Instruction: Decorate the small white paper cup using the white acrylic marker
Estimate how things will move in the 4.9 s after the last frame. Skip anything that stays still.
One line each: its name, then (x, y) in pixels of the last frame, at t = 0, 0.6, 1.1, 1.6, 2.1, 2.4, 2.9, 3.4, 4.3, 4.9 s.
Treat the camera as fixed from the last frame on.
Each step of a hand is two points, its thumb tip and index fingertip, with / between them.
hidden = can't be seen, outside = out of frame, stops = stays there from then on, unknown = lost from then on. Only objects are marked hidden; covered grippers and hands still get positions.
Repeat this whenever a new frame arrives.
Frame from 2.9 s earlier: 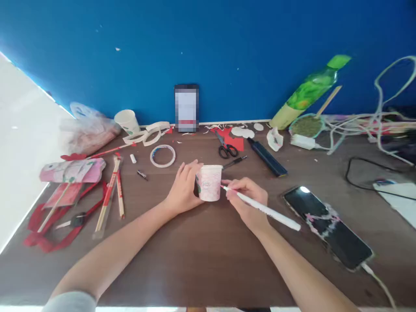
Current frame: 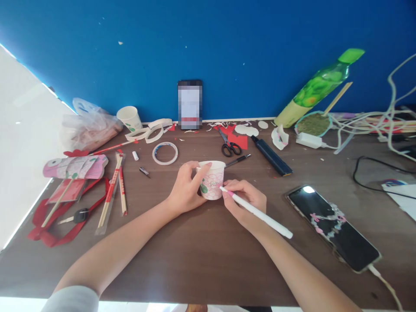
white acrylic marker with pink tip: (256, 211) (259, 210) (260, 210) (255, 210) (259, 209) (267, 201) (263, 207) (258, 210) (253, 211) (254, 211)
left hand: (210, 187)/(211, 162) (210, 188)/(211, 163) (210, 188)/(207, 161) (210, 187)/(207, 161) (209, 187)/(207, 161) (210, 188)/(205, 159) (211, 187)/(199, 155) (209, 185)/(197, 154) (209, 185)/(213, 162) (211, 185)/(214, 161)
right hand: (223, 191)/(226, 193) (223, 190)/(228, 191) (225, 190)/(226, 190) (222, 192)/(224, 194) (224, 191)/(226, 193) (233, 183)/(233, 186) (231, 183)/(234, 183) (224, 191)/(227, 190) stops

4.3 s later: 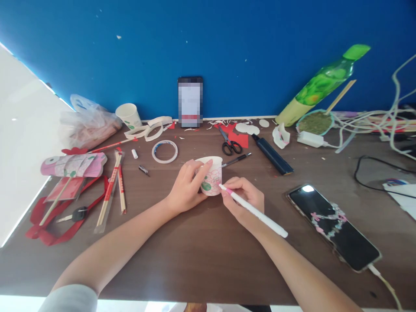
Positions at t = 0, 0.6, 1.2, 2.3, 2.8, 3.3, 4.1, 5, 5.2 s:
white acrylic marker with pink tip: (254, 210) (255, 210) (257, 211) (255, 215) (252, 214) (257, 212) (254, 214) stops
right hand: (221, 190)/(226, 192) (222, 189)/(227, 191) (222, 191)/(225, 194) (221, 193)/(224, 197) (220, 193)/(221, 196) (222, 192)/(226, 195) (221, 195)/(224, 196) (220, 198)/(222, 201) (221, 198)/(223, 201)

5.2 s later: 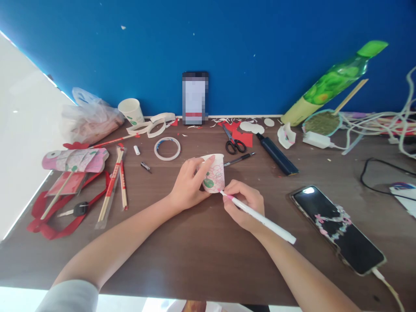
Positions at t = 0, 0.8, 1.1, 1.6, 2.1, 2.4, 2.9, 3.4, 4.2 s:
left hand: (213, 182)/(214, 155) (212, 182)/(209, 153) (211, 181)/(211, 155) (211, 181)/(212, 155) (210, 181)/(214, 157) (211, 181)/(215, 157) (211, 181)/(215, 157) (211, 181)/(218, 161) (211, 181)/(220, 162)
right hand: (224, 197)/(226, 200) (226, 191)/(230, 187) (223, 196)/(225, 198) (222, 195)/(226, 197) (224, 193)/(228, 193) stops

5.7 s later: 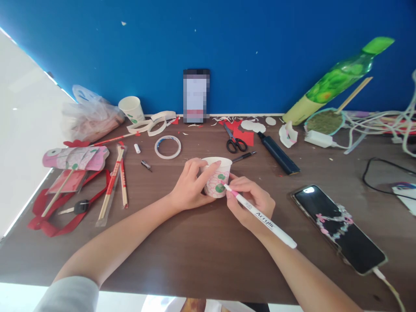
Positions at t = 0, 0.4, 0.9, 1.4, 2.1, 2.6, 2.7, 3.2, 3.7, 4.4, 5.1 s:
white acrylic marker with pink tip: (260, 216) (262, 215) (266, 210) (267, 208) (265, 215) (262, 215) (265, 215) (283, 210) (269, 206) (269, 206) (259, 220)
left hand: (219, 188)/(222, 161) (217, 188)/(221, 160) (220, 189)/(219, 157) (220, 189)/(220, 159) (219, 189)/(217, 155) (219, 189)/(218, 155) (219, 189)/(218, 155) (216, 188)/(216, 154) stops
right hand: (226, 191)/(228, 193) (228, 190)/(233, 193) (227, 190)/(229, 191) (229, 187)/(230, 189) (227, 192)/(231, 191) (227, 193)/(229, 194) (228, 191)/(230, 194) (244, 182)/(245, 181) (228, 189)/(232, 191) (229, 187)/(231, 191) (224, 197)/(225, 195)

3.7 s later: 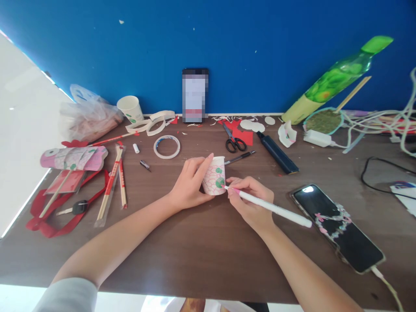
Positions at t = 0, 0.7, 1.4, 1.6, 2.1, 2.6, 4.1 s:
white acrylic marker with pink tip: (268, 205) (268, 205) (258, 219) (258, 218) (259, 216) (265, 212) (266, 220)
right hand: (227, 189)/(231, 191) (228, 187)/(230, 190) (223, 196)/(224, 195) (223, 196)/(223, 195) (224, 195)/(225, 195) (225, 193)/(227, 195) (226, 197)/(227, 200)

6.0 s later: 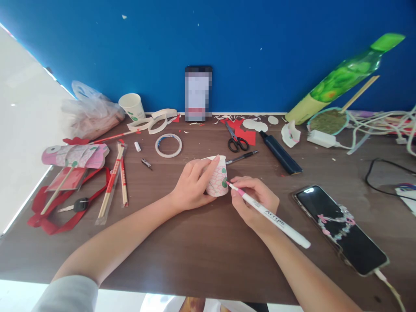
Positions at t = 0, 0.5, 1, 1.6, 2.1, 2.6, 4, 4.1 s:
white acrylic marker with pink tip: (269, 214) (266, 215) (271, 212) (262, 217) (255, 215) (260, 215) (252, 196) (246, 194)
right hand: (232, 190)/(232, 187) (229, 190)/(228, 190) (232, 188)/(232, 188) (230, 191)/(231, 188) (225, 192)/(224, 192) (227, 190)/(227, 191) (225, 184)/(235, 168) (215, 191)/(233, 164)

